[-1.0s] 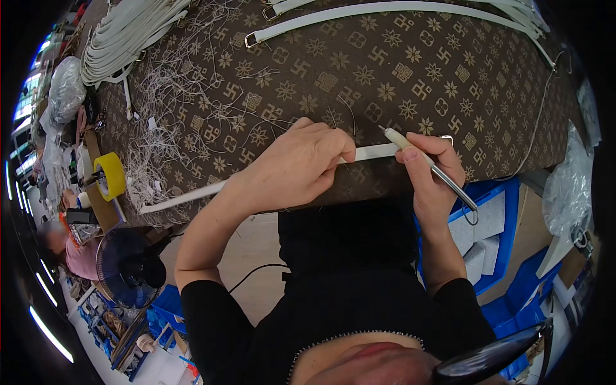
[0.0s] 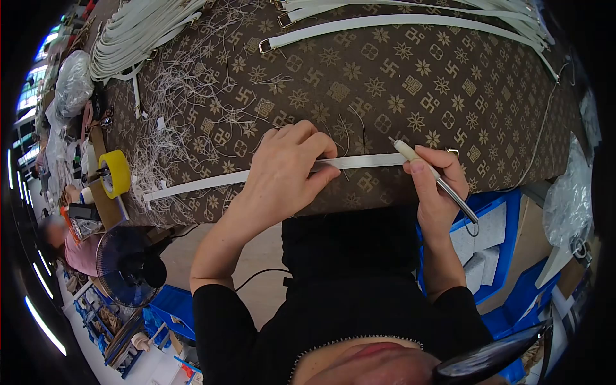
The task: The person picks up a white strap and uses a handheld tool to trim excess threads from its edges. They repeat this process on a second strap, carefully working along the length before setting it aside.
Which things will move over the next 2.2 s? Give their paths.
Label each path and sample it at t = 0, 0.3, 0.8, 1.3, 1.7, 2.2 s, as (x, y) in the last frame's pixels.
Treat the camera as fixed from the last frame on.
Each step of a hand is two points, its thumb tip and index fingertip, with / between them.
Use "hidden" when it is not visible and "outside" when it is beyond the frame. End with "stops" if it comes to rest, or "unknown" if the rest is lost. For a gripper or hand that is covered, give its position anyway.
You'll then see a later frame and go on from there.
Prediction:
pen-shaped thread trimming tool: (433, 178) (433, 178) (433, 179) (433, 178) (433, 179) (416, 211)
left hand: (332, 172)/(326, 160) (334, 171)/(329, 164) (337, 174)/(336, 167) (340, 170)/(343, 170) (328, 178)/(332, 169) (336, 172)/(336, 168)
right hand: (415, 163)/(414, 150) (412, 162)/(415, 149) (412, 163)/(413, 150) (412, 164)/(413, 150) (409, 163)/(413, 150) (392, 194)/(400, 181)

